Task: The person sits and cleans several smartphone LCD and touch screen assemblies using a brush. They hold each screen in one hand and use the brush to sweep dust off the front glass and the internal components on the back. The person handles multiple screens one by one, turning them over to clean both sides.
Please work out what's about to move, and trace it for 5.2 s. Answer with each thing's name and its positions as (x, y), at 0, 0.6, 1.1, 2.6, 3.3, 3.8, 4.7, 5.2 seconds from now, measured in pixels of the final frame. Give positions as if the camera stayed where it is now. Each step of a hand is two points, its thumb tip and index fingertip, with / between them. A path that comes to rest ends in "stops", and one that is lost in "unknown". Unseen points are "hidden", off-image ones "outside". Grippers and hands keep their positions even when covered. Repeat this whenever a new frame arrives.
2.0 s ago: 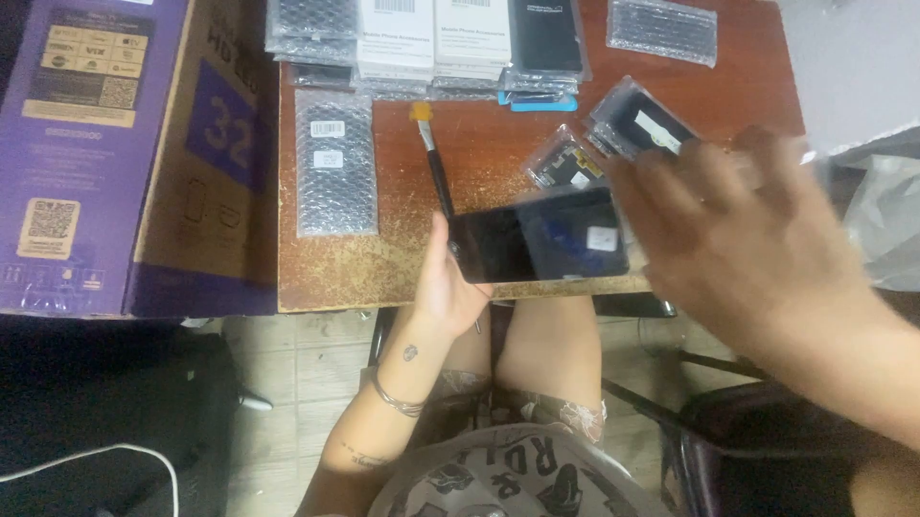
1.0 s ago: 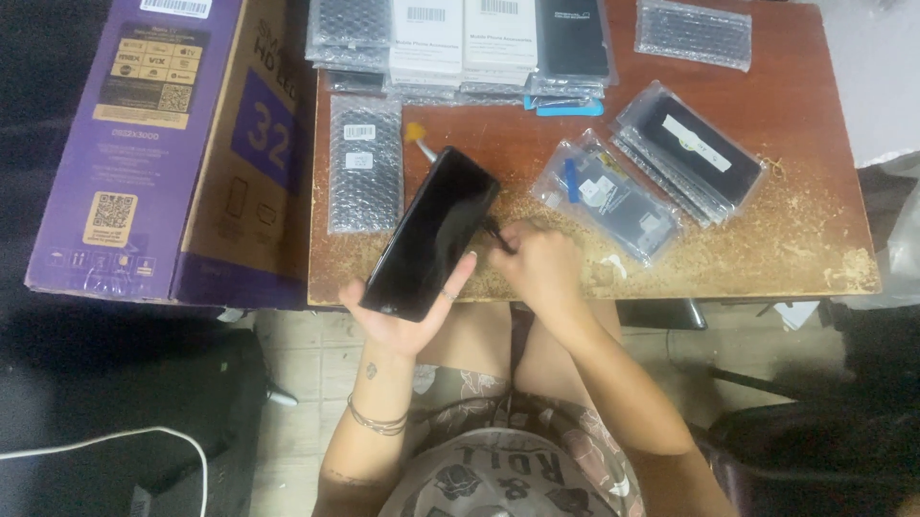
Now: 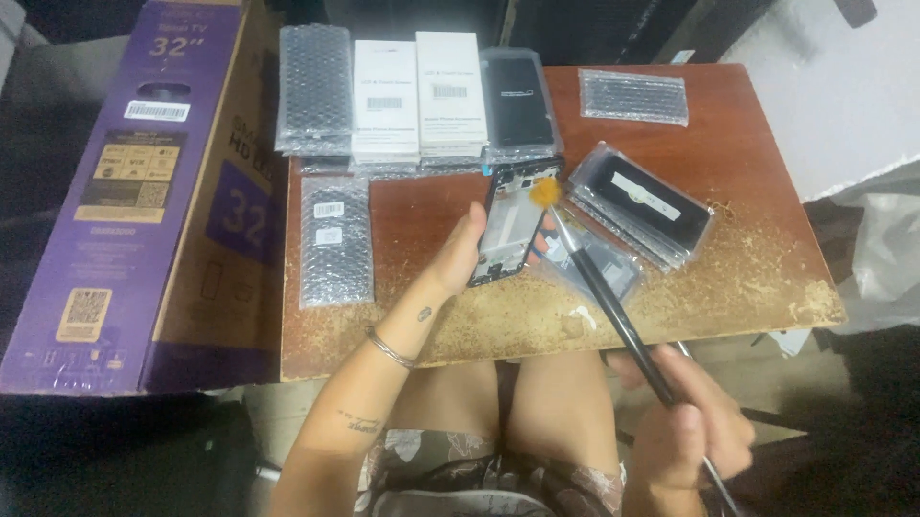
long black brush with yellow bristles: (632, 342) (607, 339) (664, 320) (651, 326) (622, 326) (606, 330) (586, 339) (595, 339)
left hand: (474, 206)/(549, 226) (468, 234)/(535, 227) (476, 245)/(529, 222) (481, 245)/(538, 227) (484, 207)/(552, 230) (469, 212)/(547, 235) (463, 214)/(536, 222) (456, 211)/(535, 214)
right hand: (693, 412)/(667, 347) (651, 380)/(615, 350) (702, 346)/(675, 314) (623, 276)/(611, 261) (569, 268)/(557, 260) (572, 265)/(570, 259) (551, 286)/(542, 281) (534, 292)/(521, 293)

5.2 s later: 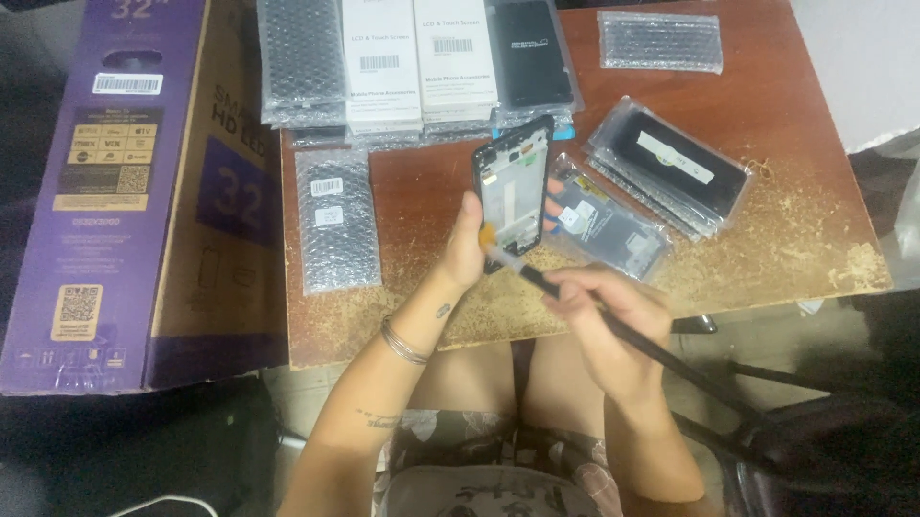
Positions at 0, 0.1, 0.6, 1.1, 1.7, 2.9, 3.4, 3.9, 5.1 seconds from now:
black phone screen with silver back: (513, 194) (507, 191) (509, 192) (496, 186) (464, 172) (472, 174) (458, 169) (453, 172) (508, 191)
long black brush with yellow bristles: (640, 340) (647, 330) (639, 325) (632, 349) (622, 360) (628, 345) (651, 353) (598, 367) (719, 321)
left hand: (468, 187)/(557, 186) (470, 181)/(550, 177) (459, 179)/(552, 190) (446, 175)/(544, 176) (405, 174)/(506, 151) (418, 178)/(521, 164) (395, 158)/(477, 133) (392, 156)/(469, 130) (456, 160)/(509, 159)
right hand: (562, 280)/(546, 280) (601, 249)/(586, 243) (557, 254)/(547, 252) (561, 295)/(546, 289) (572, 286)/(563, 284) (579, 264)/(565, 265) (622, 287)/(608, 278) (568, 308)/(559, 295) (631, 270)/(612, 274)

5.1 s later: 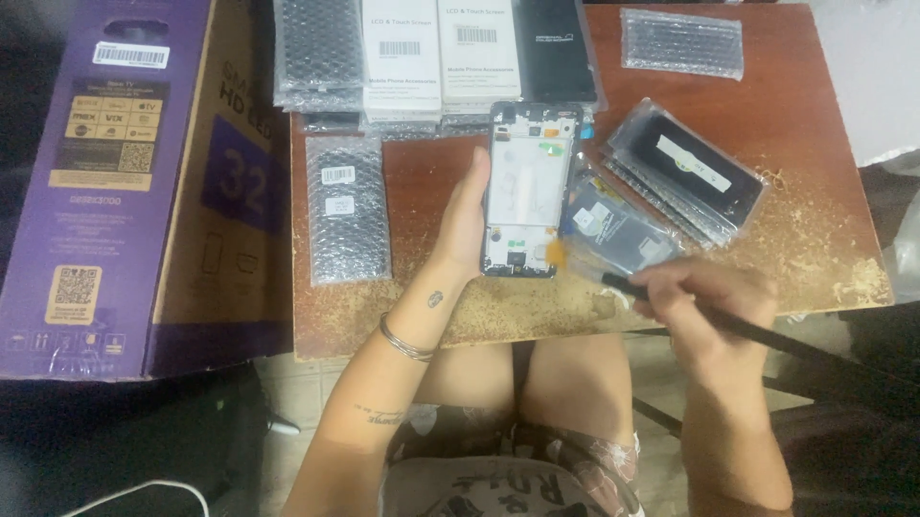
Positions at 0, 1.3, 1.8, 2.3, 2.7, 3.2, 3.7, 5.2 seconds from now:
black phone screen with silver back: (529, 188) (538, 201) (514, 184) (514, 205) (516, 215) (517, 219) (509, 218) (505, 207)
long black brush with yellow bristles: (747, 332) (785, 291) (706, 347) (622, 329) (644, 323) (681, 290) (639, 302) (690, 279)
left hand: (479, 154)/(530, 155) (537, 197)/(542, 141) (498, 162)/(505, 132) (452, 185)/(516, 114) (431, 174)/(557, 148) (456, 154)/(555, 148) (445, 154)/(547, 143) (426, 153)/(529, 130)
right hand: (658, 276)/(637, 279) (707, 248)/(716, 232) (604, 306)/(609, 303) (579, 261)/(595, 251) (577, 240)/(592, 232) (569, 202)/(569, 238) (552, 203)/(555, 231) (565, 200)/(560, 226)

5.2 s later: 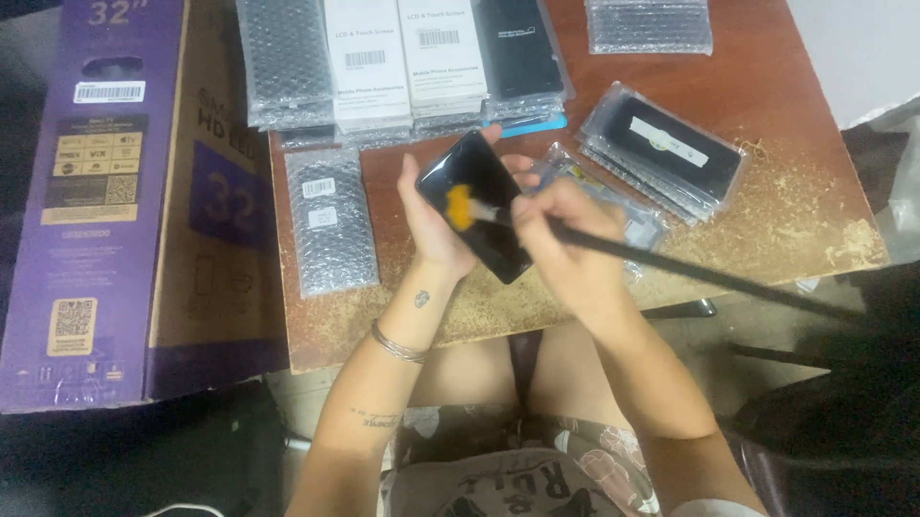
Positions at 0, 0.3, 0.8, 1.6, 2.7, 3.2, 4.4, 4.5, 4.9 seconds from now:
black phone screen with silver back: (479, 205) (486, 207) (466, 197) (450, 188) (450, 186) (448, 187) (468, 202) (457, 194) (443, 183)
long black brush with yellow bristles: (654, 260) (662, 251) (643, 291) (658, 314) (644, 315) (633, 295) (588, 264) (638, 261) (805, 169)
left hand: (396, 158)/(496, 128) (412, 148)/(495, 123) (378, 157)/(467, 121) (357, 152)/(425, 109) (353, 152)/(427, 112) (360, 156)/(434, 121) (389, 152)/(482, 123) (368, 150)/(457, 116) (346, 158)/(422, 115)
right hand: (527, 193)/(526, 219) (556, 162)/(554, 187) (530, 219)/(535, 241) (555, 234)/(558, 255) (554, 240)/(560, 260) (552, 218)/(561, 238) (477, 194)/(489, 206) (496, 217)/(508, 237) (749, 180)/(798, 223)

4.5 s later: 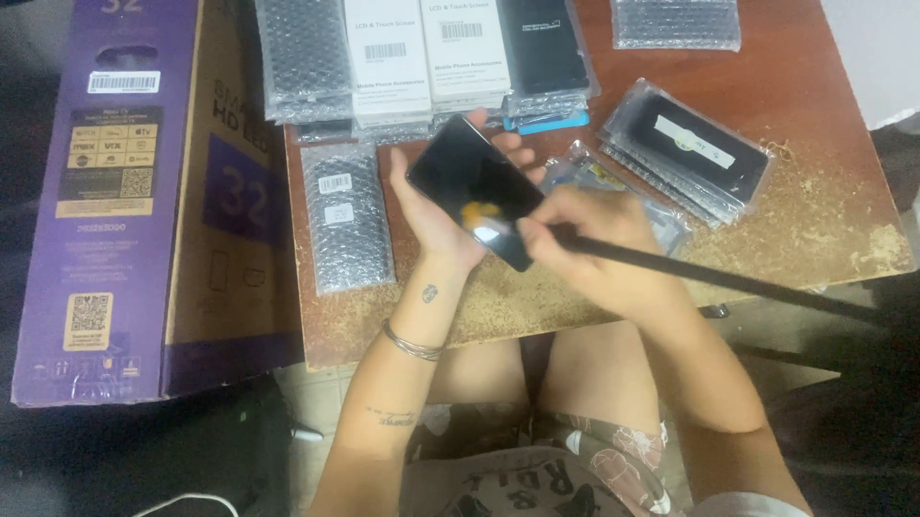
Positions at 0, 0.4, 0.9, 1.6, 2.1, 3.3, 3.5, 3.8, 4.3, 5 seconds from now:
black phone screen with silver back: (479, 192) (465, 180) (445, 173) (442, 175) (443, 176) (568, 243) (569, 253) (534, 240) (342, 211) (345, 219)
long black brush with yellow bristles: (676, 269) (844, 172) (754, 220) stops
clear plastic sleeve with blue tape: (618, 201) (618, 201) (618, 201) (586, 230) (565, 231) (568, 245) (567, 257) (525, 248) (338, 219) (346, 224)
dark phone screen with yellow flex cable: (622, 192) (622, 192) (622, 192) (622, 192) (622, 192) (622, 192) (622, 192) (622, 192) (622, 192) (604, 217)
clear plastic sleeve with white sticker: (621, 190) (621, 190) (621, 190) (621, 190) (621, 190) (621, 190) (621, 190) (621, 190) (621, 190) (601, 211)
left hand: (388, 147)/(480, 112) (367, 155)/(445, 111) (347, 156)/(421, 111) (344, 163)/(408, 113) (345, 164)/(413, 114) (551, 257)/(582, 188) (550, 275)/(582, 199) (479, 318)/(466, 239) (320, 318)/(288, 297) (403, 288)/(401, 278)
right hand: (525, 220)/(536, 240) (780, 179)/(829, 224) (801, 178)/(844, 192) (571, 268)/(606, 180) (556, 276)/(593, 187) (543, 283)/(588, 200) (553, 292)/(588, 215) (525, 285)/(483, 241) (383, 235)/(305, 250) (595, 262)/(642, 199)

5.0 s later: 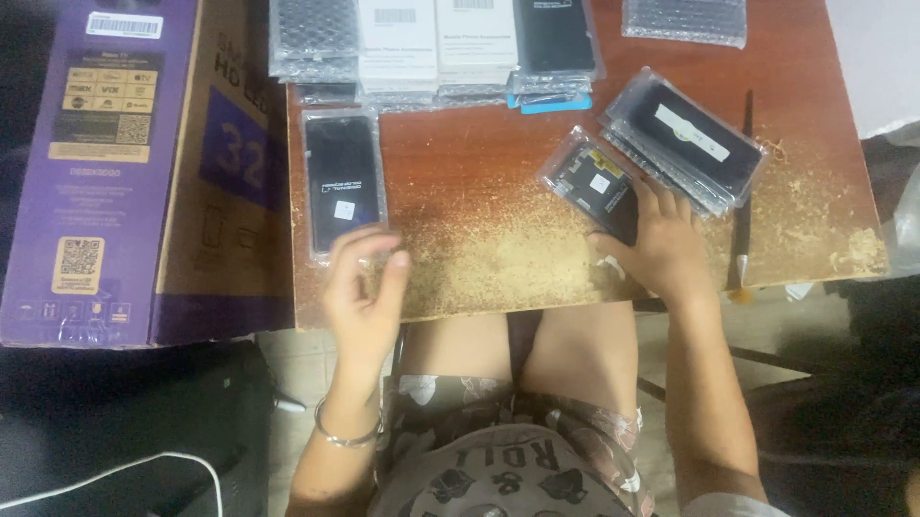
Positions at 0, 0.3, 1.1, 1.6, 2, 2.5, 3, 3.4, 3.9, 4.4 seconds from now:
long black brush with yellow bristles: (745, 200) (745, 200) (745, 200) (745, 200) (745, 200) (745, 200) (745, 200) (760, 197) (752, 260) (686, 239)
dark phone screen with yellow flex cable: (602, 191) (602, 196) (608, 129) (582, 130) (542, 144) (453, 122) (500, 159) (509, 149) (545, 171) (550, 170)
clear plastic sleeve with white sticker: (599, 188) (600, 195) (607, 132) (608, 135) (591, 172) (593, 203) (612, 209) (612, 209) (612, 209) hidden
left hand: (402, 248)/(400, 238) (533, 138)/(543, 138) (540, 138)/(540, 122) (504, 111)/(508, 117) (490, 131)/(524, 76) (341, 97)/(426, 56) (440, 105)/(503, 96) (447, 82)/(551, 98) (505, 110)/(584, 121) (513, 116)/(597, 129)
right hand: (589, 242)/(639, 183) (603, 250)/(650, 172) (589, 157)/(614, 78) (620, 193)/(669, 94) (580, 222)/(636, 142) (602, 259)/(639, 193) (640, 243)/(676, 205) (751, 243)/(764, 248) (685, 223)/(687, 207) (607, 187)/(612, 172)

